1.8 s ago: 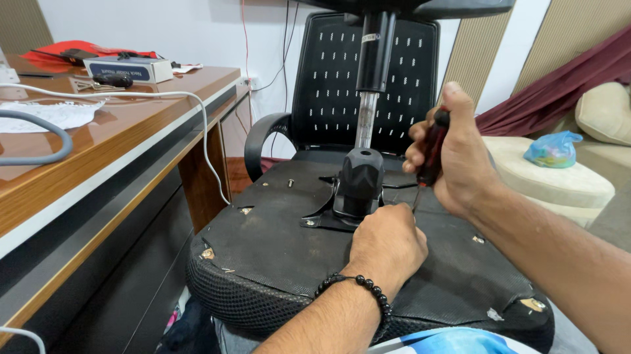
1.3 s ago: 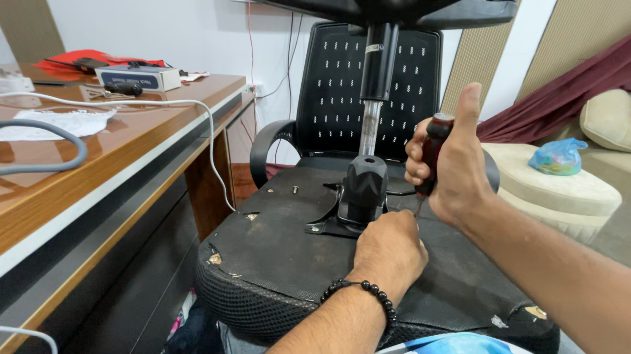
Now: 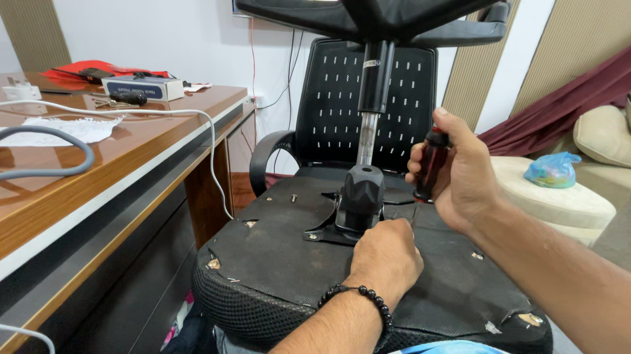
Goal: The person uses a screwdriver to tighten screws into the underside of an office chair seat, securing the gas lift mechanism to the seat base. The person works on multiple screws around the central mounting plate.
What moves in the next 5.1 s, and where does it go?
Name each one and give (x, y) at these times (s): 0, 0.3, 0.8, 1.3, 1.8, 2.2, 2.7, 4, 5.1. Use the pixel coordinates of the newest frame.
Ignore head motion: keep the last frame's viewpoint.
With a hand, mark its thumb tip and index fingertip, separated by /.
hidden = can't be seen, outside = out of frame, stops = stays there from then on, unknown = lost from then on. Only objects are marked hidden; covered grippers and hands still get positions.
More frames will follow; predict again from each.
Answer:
right hand: (443, 113)/(431, 142) (465, 106)/(439, 144) (450, 110)/(435, 136) (452, 112)/(436, 130) (449, 109)/(420, 130) (423, 125)/(421, 146) (432, 114)/(416, 146) (456, 103)/(443, 137) (451, 108)/(440, 129)

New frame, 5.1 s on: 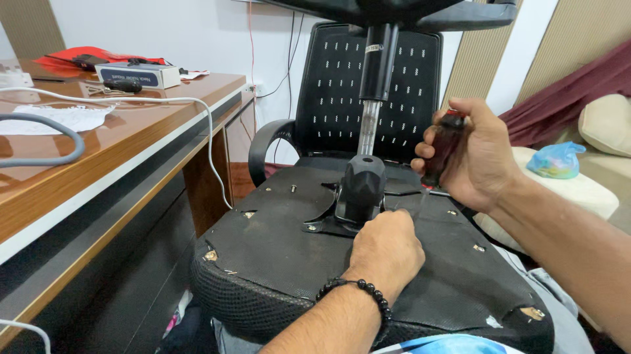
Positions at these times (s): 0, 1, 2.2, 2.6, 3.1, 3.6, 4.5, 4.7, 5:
red and black screwdriver: (436, 165) (435, 167) (436, 171) (429, 166) (450, 171) (438, 171) (430, 170) (426, 168) (429, 162)
right hand: (454, 99)/(442, 121) (464, 85)/(440, 135) (477, 93)/(445, 137) (454, 90)/(435, 124) (493, 88)/(461, 139) (450, 100)/(439, 137) (483, 98)/(430, 147) (452, 94)/(428, 134) (456, 87)/(430, 136)

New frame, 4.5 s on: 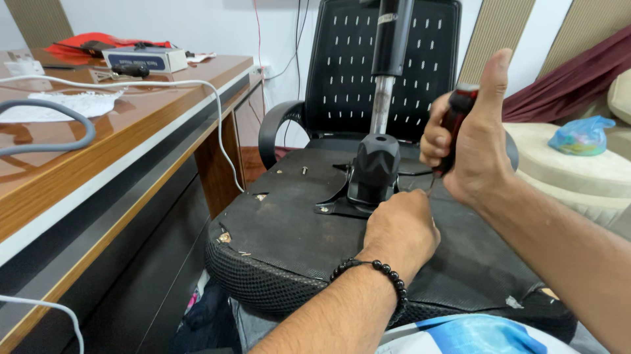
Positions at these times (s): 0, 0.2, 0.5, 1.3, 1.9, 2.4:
red and black screwdriver: (449, 148) (444, 145) (447, 140) (454, 138) (468, 144) (442, 140)
right hand: (511, 66)/(448, 123) (476, 63)/(446, 110) (480, 56)/(449, 111) (484, 57)/(454, 108) (513, 64)/(480, 122) (477, 59)/(434, 109)

